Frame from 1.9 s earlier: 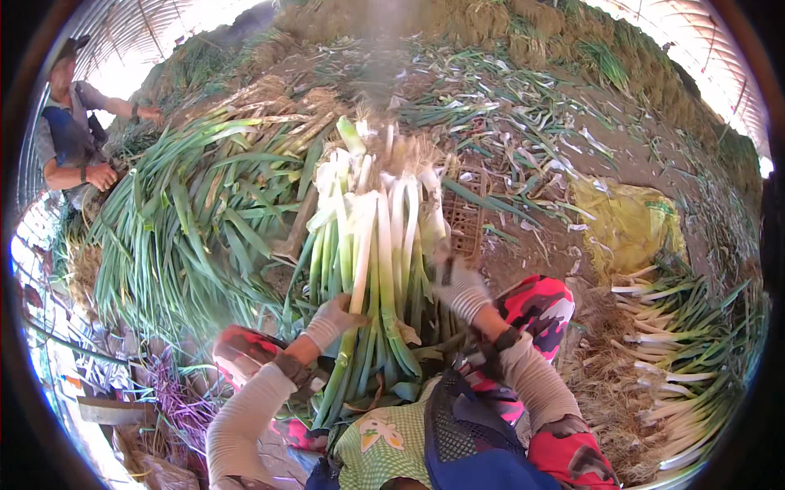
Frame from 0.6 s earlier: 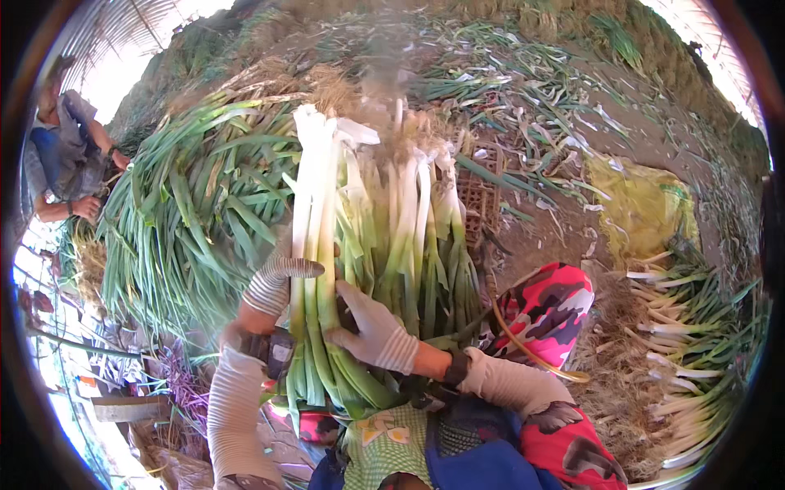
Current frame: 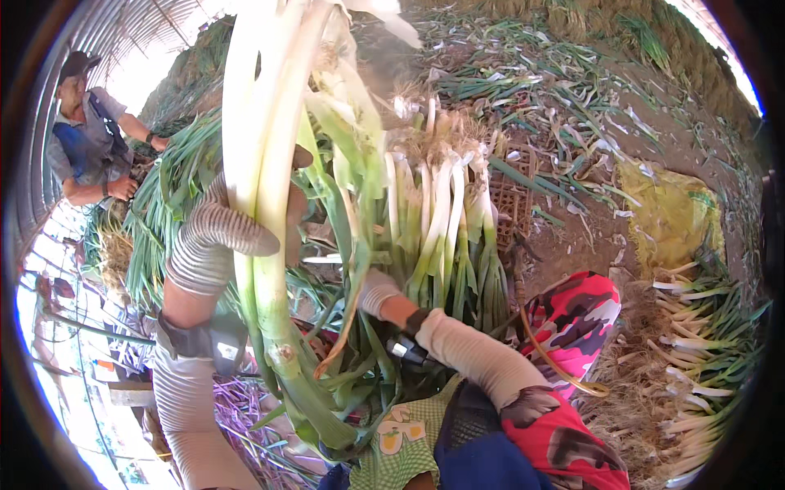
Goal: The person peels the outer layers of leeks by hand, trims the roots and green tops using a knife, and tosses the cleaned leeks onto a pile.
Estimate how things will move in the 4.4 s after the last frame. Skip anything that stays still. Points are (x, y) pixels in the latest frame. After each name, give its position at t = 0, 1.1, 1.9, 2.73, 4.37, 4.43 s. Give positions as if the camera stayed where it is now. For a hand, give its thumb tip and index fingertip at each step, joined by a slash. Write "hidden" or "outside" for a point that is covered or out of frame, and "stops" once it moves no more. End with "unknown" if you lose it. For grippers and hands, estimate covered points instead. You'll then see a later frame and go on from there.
bunch of leeks: (264, 214) (191, 222) (342, 240) (250, 218) (354, 256) (345, 263)
leek skin with green leaves: hidden hidden hidden (533, 119) (586, 39) (557, 26)
left hand: (271, 237)/(306, 160) (192, 181)/(188, 173) (358, 223)/(346, 191) (270, 238)/(287, 165) (371, 292)/(363, 235) (368, 289)/(356, 235)
right hand: (351, 290)/(362, 271) (486, 303)/(488, 260) (359, 341)/(364, 285) (549, 87)/(543, 70) outside outside

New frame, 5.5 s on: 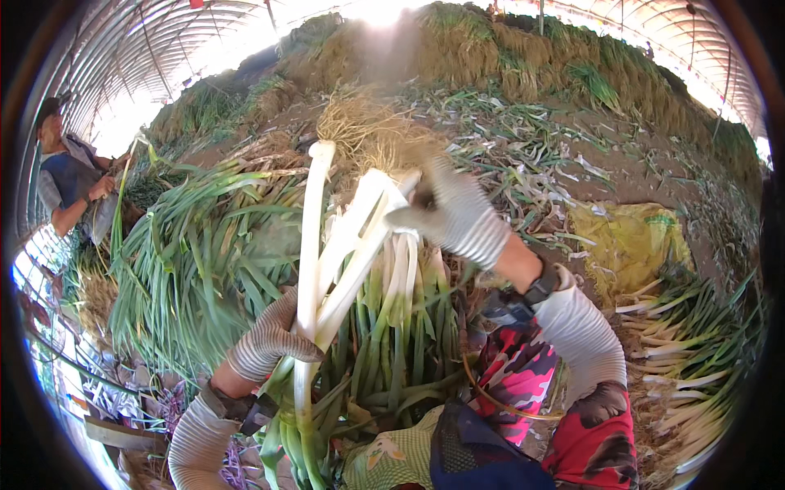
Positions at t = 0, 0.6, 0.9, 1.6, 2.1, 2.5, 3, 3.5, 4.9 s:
bunch of leeks: (310, 325) (286, 317) (279, 312) (341, 276) (748, 262) hidden hidden hidden hidden
bunch of leeks: hidden hidden hidden hidden hidden hidden (345, 294) (341, 290) (302, 296)
left hand: (321, 358)/(327, 293) (288, 348)/(310, 289) (287, 345)/(308, 279) (405, 210)/(361, 184) (331, 249)/(320, 224) (258, 287)/(257, 263) (379, 328)/(378, 318) (355, 317)/(345, 306) (310, 319)/(312, 301)
right hand: (397, 207)/(418, 163) (398, 187)/(396, 159) (507, 121)/(503, 122) (353, 260)/(350, 251) (742, 306)/(750, 296) (630, 417)/(648, 407) (483, 292)/(484, 281) (408, 294)/(419, 292) (362, 296)/(370, 276)

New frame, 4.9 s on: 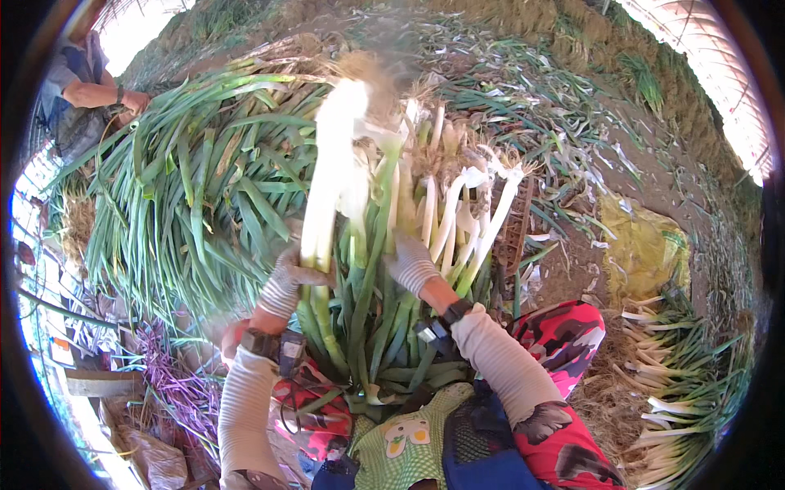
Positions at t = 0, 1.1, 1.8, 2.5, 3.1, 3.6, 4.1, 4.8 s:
bunch of leeks: (318, 245) (316, 244) (352, 247) (347, 263) (337, 260) (378, 236) (355, 262) (390, 239)
leek skin with green leaves: hidden (382, 158) (445, 110) (427, 207) (526, 27) (486, 103) (684, 58) hidden
left hand: (325, 275)/(326, 248) (330, 270)/(330, 240) (364, 267)/(353, 252) (359, 290)/(365, 250) (351, 292)/(351, 250) (388, 258)/(378, 232) (367, 287)/(366, 252) (410, 271)/(402, 228)
right hand: (386, 246)/(398, 222) (368, 195)/(353, 174) (468, 153)/(448, 128) (400, 220)/(409, 127) (517, 78)/(518, 75) (467, 208)/(463, 180) (687, 60)/(695, 70) (471, 190)/(467, 152)

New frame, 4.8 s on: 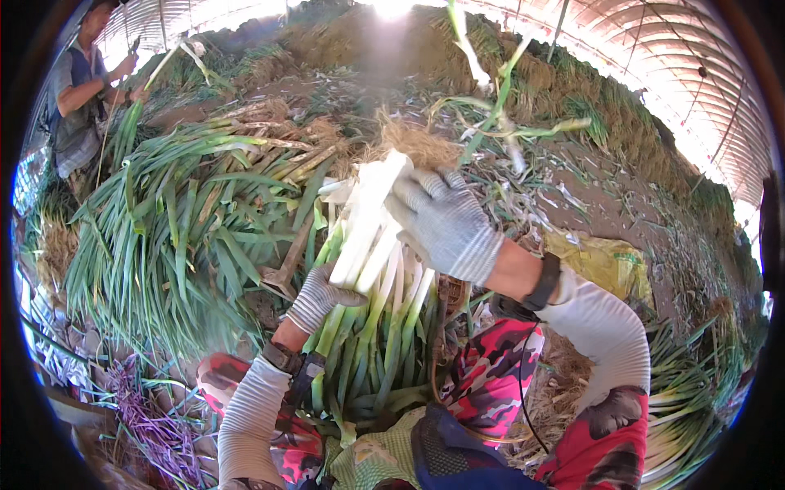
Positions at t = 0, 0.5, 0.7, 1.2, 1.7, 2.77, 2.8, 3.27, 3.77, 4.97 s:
bunch of leeks: (348, 276) (369, 297) (339, 299) (317, 300) (421, 223) hidden hidden hidden hidden hidden
left hand: (365, 301)/(358, 269) (379, 322)/(373, 282) (342, 329)/(353, 287) (321, 325)/(338, 275) (386, 254)/(400, 241) (278, 274)/(285, 265) (295, 277)/(306, 276) (357, 320)/(355, 307) (387, 335)/(369, 315) (390, 331)/(392, 294)
right hand: (403, 227)/(399, 200) (472, 163)/(481, 167) (531, 142)/(539, 117) (512, 138)/(506, 137) (446, 232)/(404, 219) (613, 425)/(620, 422) (616, 428)/(622, 424) (463, 318)/(463, 297) (411, 301)/(425, 288) (408, 265)/(402, 257)

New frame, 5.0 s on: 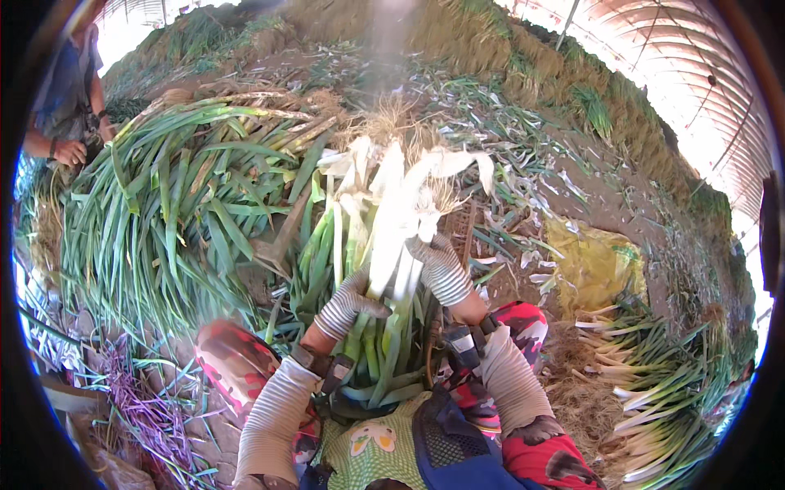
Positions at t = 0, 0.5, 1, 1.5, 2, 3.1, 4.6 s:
bunch of leeks: (388, 282) (378, 291) (392, 303) (388, 330) (374, 297) (409, 293) (420, 266)
leek skin with green leaves: hidden hidden hidden (499, 200) (535, 85) (544, 73) hidden
left hand: (389, 312)/(391, 273) (375, 322)/(389, 269) (401, 328)/(406, 295) (373, 370)/(412, 333) (384, 324)/(391, 292) (414, 325)/(422, 287) (425, 255)/(424, 246)
right hand: (410, 242)/(404, 233) (403, 165)/(396, 143) (511, 28)/(491, 29) (466, 231)/(455, 186) (558, 52)/(552, 60) (515, 131)/(520, 93) (560, 31)/(577, 24)

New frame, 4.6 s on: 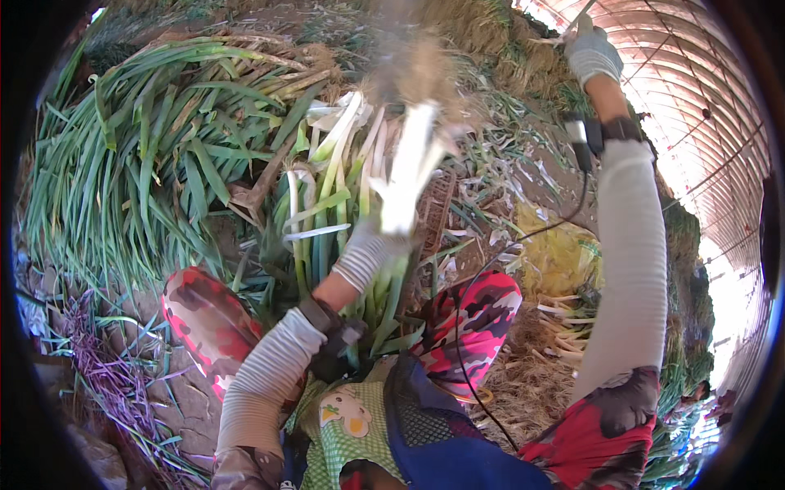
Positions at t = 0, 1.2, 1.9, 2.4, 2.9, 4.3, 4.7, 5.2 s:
bunch of leeks: (395, 227) (345, 231) (375, 239) (626, 269) (602, 477) hidden hidden hidden
single leek: hidden hidden hidden hidden hidden (287, 250) (291, 251) (226, 192)
left hand: (402, 215)/(400, 208) (348, 234)/(354, 212) (362, 232)/(367, 213) (522, 228)/(549, 151) (319, 148)/(325, 130) (298, 249)/(298, 244) (302, 263)/(287, 260) (243, 196)/(245, 194)
right hand: (567, 29)/(584, 27) (398, 194)/(397, 194) (408, 194)/(380, 179) (676, 265)/(678, 259) (582, 476)/(588, 488) (513, 291)/(518, 279) (335, 228)/(336, 216) (322, 190)/(344, 173)

